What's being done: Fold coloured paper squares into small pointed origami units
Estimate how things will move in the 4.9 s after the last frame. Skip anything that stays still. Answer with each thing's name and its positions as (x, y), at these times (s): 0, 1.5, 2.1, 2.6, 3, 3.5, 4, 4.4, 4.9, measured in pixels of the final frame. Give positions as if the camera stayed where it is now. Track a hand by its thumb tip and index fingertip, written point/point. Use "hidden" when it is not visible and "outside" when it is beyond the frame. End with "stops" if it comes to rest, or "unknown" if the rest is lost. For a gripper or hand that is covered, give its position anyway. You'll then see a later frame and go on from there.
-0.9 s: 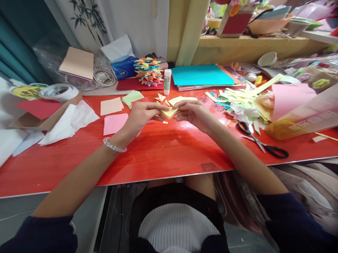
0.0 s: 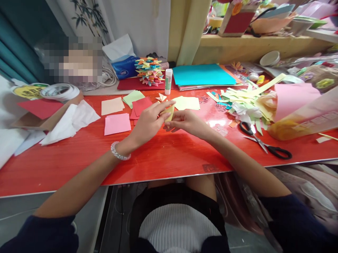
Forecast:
yellow folded origami unit: (170, 114) (165, 117) (169, 111) (171, 106) (171, 105) (171, 106) (174, 111) (170, 119) (167, 122)
left hand: (169, 113)/(176, 102) (169, 107)/(164, 118) (172, 107)/(166, 117) (164, 100)/(162, 113) (164, 107)/(161, 108) (166, 107)/(163, 115) (168, 111)/(165, 119) (172, 113)/(171, 116) (170, 113)/(167, 118)
right hand: (164, 123)/(166, 124) (166, 118)/(175, 121) (169, 116)/(178, 119) (174, 110)/(182, 114) (174, 110)/(182, 113) (174, 110)/(182, 113) (174, 106)/(176, 111) (169, 115)/(173, 119) (168, 117)/(171, 121)

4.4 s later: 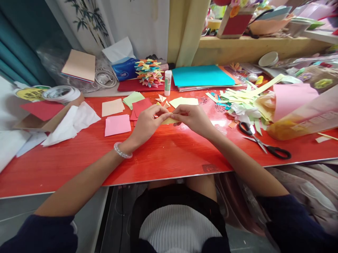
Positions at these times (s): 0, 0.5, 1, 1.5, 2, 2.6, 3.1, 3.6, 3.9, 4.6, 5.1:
yellow folded origami unit: (170, 119) (167, 123) (171, 110) (173, 114) (173, 112) (173, 112) (174, 111) (172, 113) (172, 113) (170, 116) (170, 113)
left hand: (172, 114)/(170, 117) (170, 114)/(167, 119) (167, 111)/(165, 112) (166, 119)/(171, 117) (164, 119)/(171, 117) (166, 120)/(171, 117) (167, 119)/(171, 114) (168, 113)/(171, 113) (168, 112)/(168, 113) (168, 112)/(170, 111) (169, 109)/(169, 108)
right hand: (169, 116)/(173, 120) (167, 118)/(171, 122) (175, 103)/(174, 109) (174, 110)/(171, 111) (172, 113)/(171, 114) (172, 113)/(167, 109) (174, 115)/(170, 107) (174, 110)/(170, 108) (174, 108)/(173, 107) (170, 111)/(171, 114) (171, 108)/(171, 112)

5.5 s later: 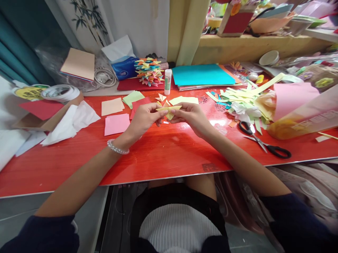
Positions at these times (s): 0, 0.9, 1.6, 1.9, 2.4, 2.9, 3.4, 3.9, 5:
yellow folded origami unit: (169, 112) (169, 114) (169, 122) (167, 128) (171, 114) (170, 113) (170, 117) stops
left hand: (170, 110)/(167, 116) (170, 115)/(170, 114) (171, 119)/(163, 123) (173, 127)/(167, 128) (172, 116)/(169, 118) (171, 113)/(166, 120) (171, 114)/(166, 118) (175, 115)/(167, 118) (172, 119)/(179, 111)
right hand: (170, 109)/(170, 112) (171, 109)/(174, 110) (168, 114)/(173, 119) (168, 121)/(171, 125) (171, 108)/(174, 110) (170, 111)/(173, 116) (167, 112)/(174, 120) (170, 106)/(172, 118) (169, 115)/(168, 121)

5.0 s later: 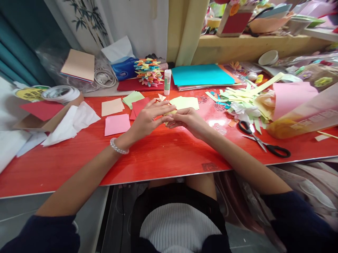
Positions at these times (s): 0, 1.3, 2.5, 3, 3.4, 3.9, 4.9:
yellow folded origami unit: (170, 116) (165, 113) (171, 109) (172, 110) (172, 110) (167, 115) (164, 123)
left hand: (172, 119)/(179, 111) (171, 111)/(167, 117) (167, 109)/(168, 113) (166, 109)/(169, 112) (167, 111)/(169, 113) (171, 117)/(165, 120) (169, 114)/(161, 121)
right hand: (169, 116)/(168, 121) (161, 120)/(164, 123) (166, 115)/(174, 121) (167, 115)/(175, 121) (167, 115)/(175, 121) (163, 123)/(169, 128) (164, 126)/(170, 131)

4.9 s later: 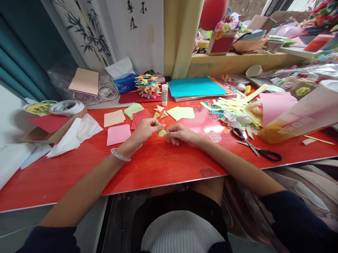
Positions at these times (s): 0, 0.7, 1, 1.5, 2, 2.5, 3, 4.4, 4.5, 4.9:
yellow folded origami unit: (163, 133) (172, 128) stops
pale yellow-green paper square: (182, 112) (182, 111) (185, 102) (171, 117) (167, 117) (166, 120) (169, 116) (167, 126) stops
left hand: (167, 124)/(160, 130) (164, 131)/(164, 129) (171, 140)/(174, 130) (163, 129)/(171, 126) (163, 119)/(163, 121) (163, 118)/(163, 112) (162, 114)/(161, 105) (168, 119)/(170, 118) (168, 119)/(169, 119) (169, 121)/(168, 121)
right hand: (163, 135)/(169, 139) (180, 118)/(179, 112) (193, 104)/(188, 103) (173, 119)/(171, 118) (169, 120)/(165, 123) (167, 123)/(167, 124) (172, 115)/(169, 114) (166, 121)/(160, 122) (167, 119)/(162, 124) (167, 119)/(163, 126)

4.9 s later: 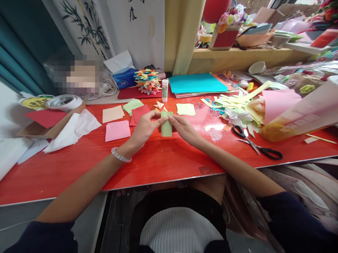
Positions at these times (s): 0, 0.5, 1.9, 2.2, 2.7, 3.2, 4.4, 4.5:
pale yellow-green paper square: (167, 124) (168, 125) (175, 127) (173, 128) (171, 125) (168, 132) (171, 125) (172, 126)
left hand: (169, 117)/(167, 118) (164, 115)/(163, 119) (174, 128)/(171, 131) (174, 128)/(169, 130) (171, 127)/(169, 133) (176, 128)/(175, 119) (163, 120)/(171, 114) (164, 121)/(172, 115)
right hand: (167, 115)/(162, 123) (166, 116)/(164, 125) (169, 115)/(177, 121) (170, 115)/(176, 120) (173, 115)/(173, 120) (166, 118)/(177, 125) (172, 111)/(172, 118) (172, 112)/(173, 119)

